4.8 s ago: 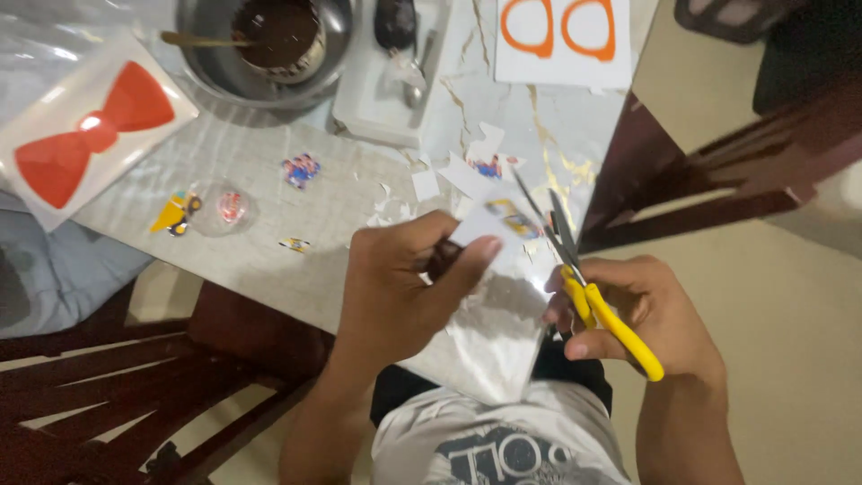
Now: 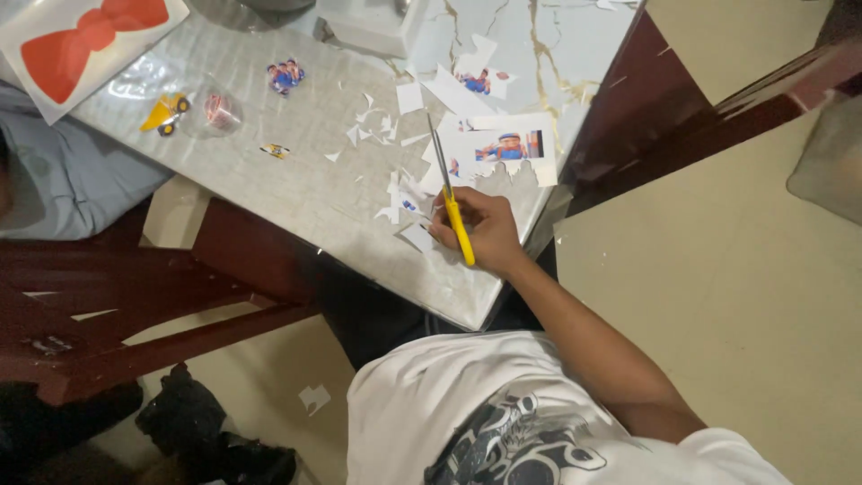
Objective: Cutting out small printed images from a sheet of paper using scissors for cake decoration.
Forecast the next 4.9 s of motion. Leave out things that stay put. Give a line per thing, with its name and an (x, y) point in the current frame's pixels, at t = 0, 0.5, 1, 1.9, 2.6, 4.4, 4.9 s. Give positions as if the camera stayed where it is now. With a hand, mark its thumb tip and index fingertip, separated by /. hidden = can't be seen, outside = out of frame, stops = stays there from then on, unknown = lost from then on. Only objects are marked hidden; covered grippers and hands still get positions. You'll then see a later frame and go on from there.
yellow-handled scissors: (450, 197) (448, 192) (464, 197) (489, 143) (531, 162) hidden (565, 295)
paper piece with yellow excavator print: hidden hidden hidden (420, 217) (412, 167) (447, 190) (441, 195)
right hand: (433, 235)/(436, 212) (432, 231)/(436, 209) (441, 228)/(445, 204) (442, 209)/(456, 171) (512, 263)/(521, 179) unknown

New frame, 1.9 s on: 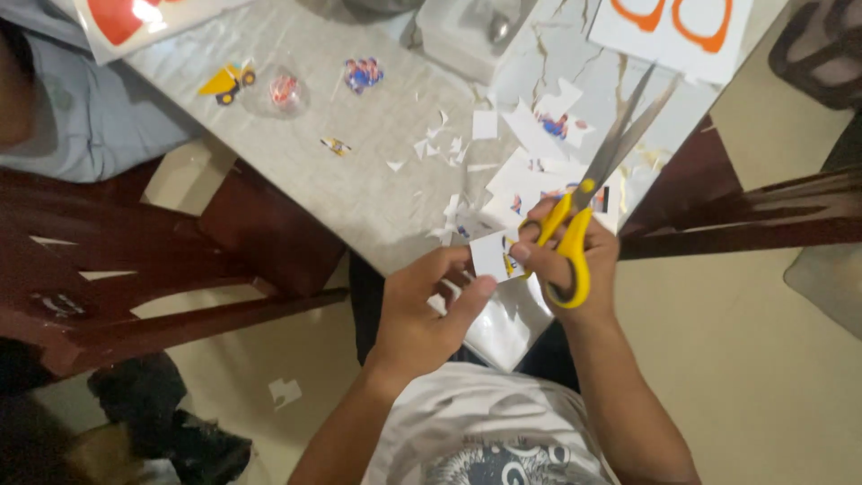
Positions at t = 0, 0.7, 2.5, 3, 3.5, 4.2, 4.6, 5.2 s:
yellow-handled scissors: (585, 193) (664, 238) hidden (631, 361) (642, 343) (626, 339) (620, 334) (621, 331)
paper piece with yellow excavator print: (500, 256) (562, 230) (615, 271) (610, 276) (602, 267) (573, 250) (576, 255) (587, 250)
left hand: (488, 281)/(475, 270) (577, 229)/(577, 235) (652, 273)/(624, 285) (649, 283)/(641, 283) (627, 289)/(626, 291) (604, 275)/(585, 288) (584, 265)/(574, 258) (593, 262)/(586, 258)
right hand: (518, 249)/(539, 212) (641, 347)/(638, 248) unknown

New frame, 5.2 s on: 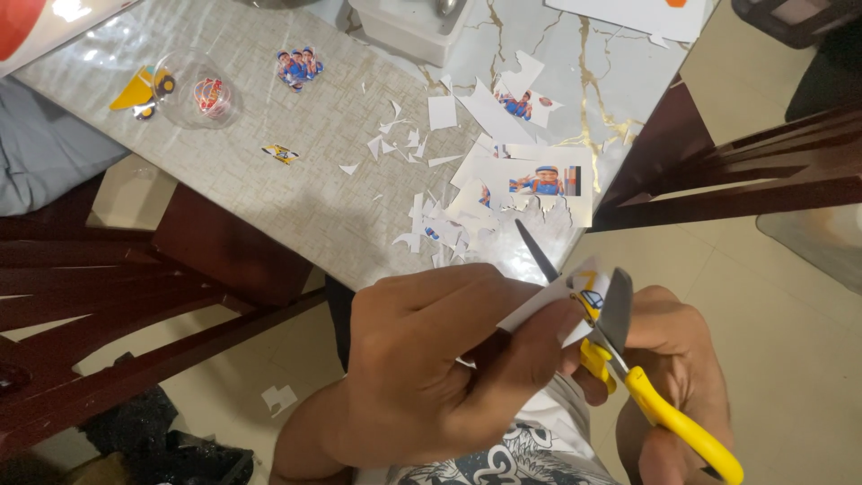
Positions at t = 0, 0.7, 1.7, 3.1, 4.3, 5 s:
yellow-handled scissors: (609, 353) (613, 347) (636, 358) (610, 353) (633, 352) (639, 351)
paper piece with yellow excavator print: (559, 302) (571, 298) (601, 337) (580, 292) (605, 323) (615, 326)
left hand: (568, 316)/(559, 314) (578, 319)/(571, 310) (626, 365)/(618, 350) (576, 284)/(550, 283) (600, 325)/(553, 345) (609, 338)/(545, 362)
right hand: (694, 455)/(568, 338) (704, 445)/(564, 337) outside/(594, 467) (670, 468)/(576, 370) (705, 457)/(584, 360) (704, 437)/(584, 358)

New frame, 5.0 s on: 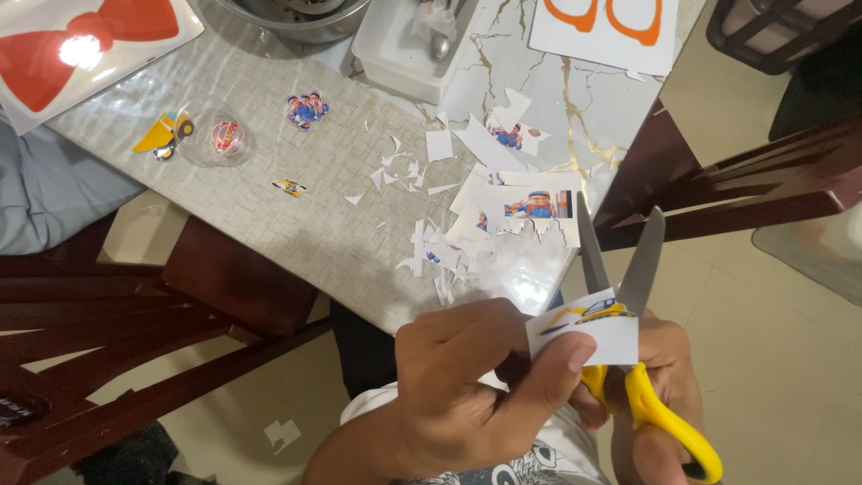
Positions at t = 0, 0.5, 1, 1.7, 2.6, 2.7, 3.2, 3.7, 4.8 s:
yellow-handled scissors: (622, 361) (598, 360) (582, 350) (601, 354) (655, 338) (663, 322) (654, 314) (655, 316) (657, 338)
paper piece with yellow excavator print: (585, 330) (540, 314) (539, 296) (564, 298) (692, 281) (697, 263) (677, 239) (676, 238) (654, 298)
left hand: (579, 341)/(526, 366) (519, 294)/(508, 294) (522, 277)/(508, 279) (552, 275)/(534, 274) (664, 295)/(652, 291) (671, 276)/(641, 286) (672, 249)/(603, 275) (667, 249)/(602, 275) (652, 307)/(621, 334)
right hand: (685, 439)/(574, 372) (642, 457)/(563, 375) (631, 480)/(557, 369) outside/(565, 361) outside/(607, 336) (703, 481)/(612, 329) (696, 453)/(610, 335) (697, 455)/(608, 337) (717, 467)/(613, 353)

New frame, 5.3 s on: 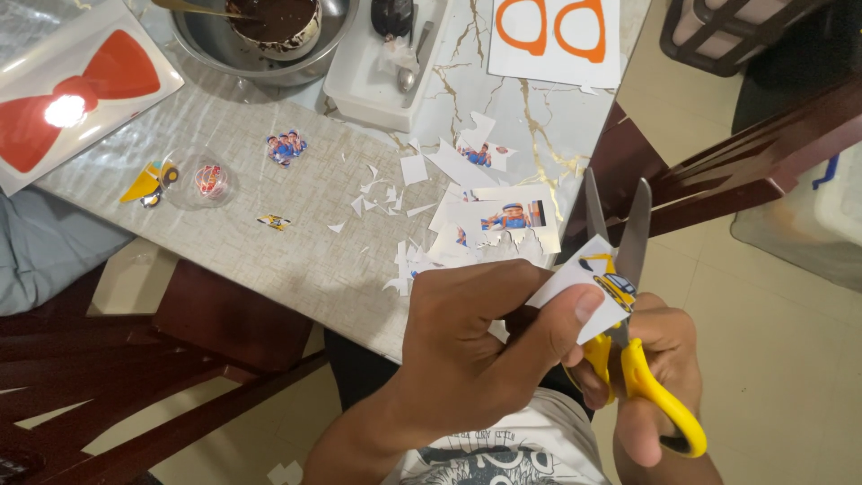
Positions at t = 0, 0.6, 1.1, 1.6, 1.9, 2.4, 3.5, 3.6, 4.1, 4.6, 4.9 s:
yellow-handled scissors: (618, 331) (625, 334) (620, 331) (596, 318) (601, 326) (598, 329) (582, 324) (585, 322) (583, 324) (536, 309) (498, 258)
paper piece with yellow excavator print: (587, 288) (591, 296) (586, 290) (561, 279) (566, 290) (561, 294) (549, 290) (546, 292) (546, 297) (495, 285) (450, 341)
left hand: (587, 300)/(550, 335) (593, 308)/(595, 331) (595, 295)/(585, 300) (556, 259)/(553, 262) (562, 278)/(561, 263) (556, 282)/(554, 273) (545, 273)/(538, 273) (535, 267)/(535, 271) (538, 273)/(538, 277) (487, 261)/(481, 272) (456, 316)/(427, 332)
right hand: (664, 450)/(579, 360) (655, 456)/(580, 348) (640, 441)/(580, 336) (625, 431)/(570, 338) (645, 443)/(571, 341) (632, 436)/(576, 352) (609, 423)/(567, 354) (608, 422)/(567, 353) (620, 429)/(565, 352) (554, 399)/(533, 350) (500, 306)/(481, 298)

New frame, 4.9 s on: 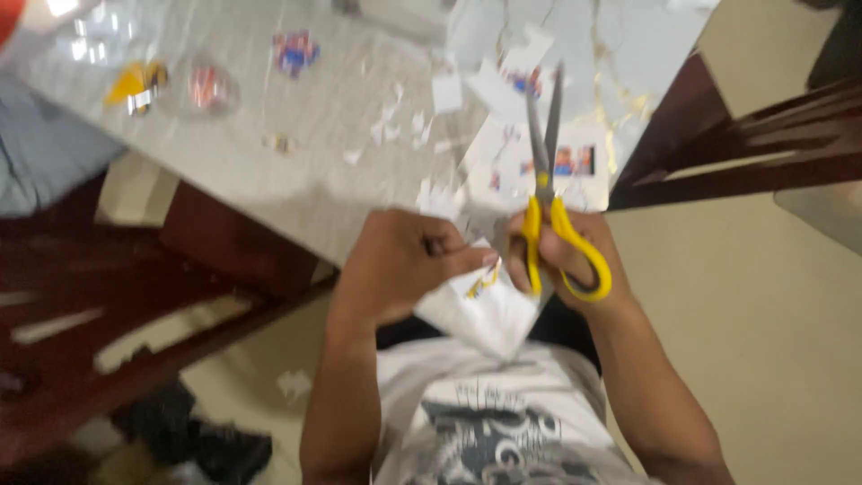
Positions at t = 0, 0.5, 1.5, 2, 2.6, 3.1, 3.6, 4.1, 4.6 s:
yellow-handled scissors: (544, 189) (581, 176) (579, 266) (589, 277) (595, 281) (593, 290) (591, 296) (587, 298) (585, 299)
paper piece with yellow excavator print: (477, 279) (492, 292) (508, 184) (551, 227) (557, 228) (546, 228) (567, 224) (579, 225) (577, 232)
left hand: (487, 253)/(450, 267) (497, 257)/(479, 269) (490, 217)/(484, 221) (561, 253)/(542, 261) (563, 254)/(538, 269) (553, 255)/(525, 271) (547, 252)/(527, 256) (545, 241)/(530, 248) (548, 253)/(534, 252)
right hand: (539, 246)/(515, 234) (531, 267)/(533, 226) (574, 356)/(557, 285) (589, 388)/(552, 284) (603, 395)/(561, 290) (607, 396)/(569, 299) (608, 401)/(575, 316) (600, 400)/(572, 321) (619, 410)/(563, 320)

